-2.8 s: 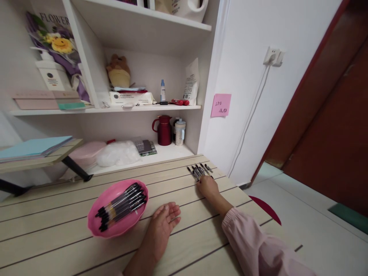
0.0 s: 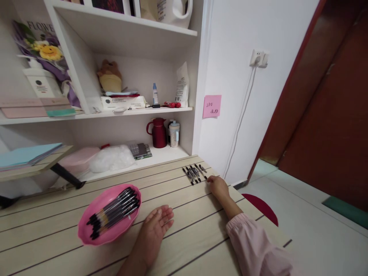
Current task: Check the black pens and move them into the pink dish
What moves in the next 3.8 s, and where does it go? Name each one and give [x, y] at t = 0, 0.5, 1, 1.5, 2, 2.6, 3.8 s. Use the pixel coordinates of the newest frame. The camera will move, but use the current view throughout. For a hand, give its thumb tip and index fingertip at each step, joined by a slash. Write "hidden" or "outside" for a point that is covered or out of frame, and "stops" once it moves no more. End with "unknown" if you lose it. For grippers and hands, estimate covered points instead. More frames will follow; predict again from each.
black pen cap: hidden hidden hidden hidden [173, 199] [182, 200] [182, 201]
left hand: [162, 211]/[166, 207] [162, 211]/[167, 208] [164, 213]/[165, 210] [118, 224]/[118, 221] [176, 212]/[176, 218] [173, 213]/[176, 214] [174, 215]/[175, 220]
right hand: [213, 185]/[207, 182] [206, 185]/[201, 183] [208, 185]/[201, 184] [178, 203]/[172, 207] [172, 196]/[168, 202] [180, 187]/[180, 188] [173, 201]/[170, 204]

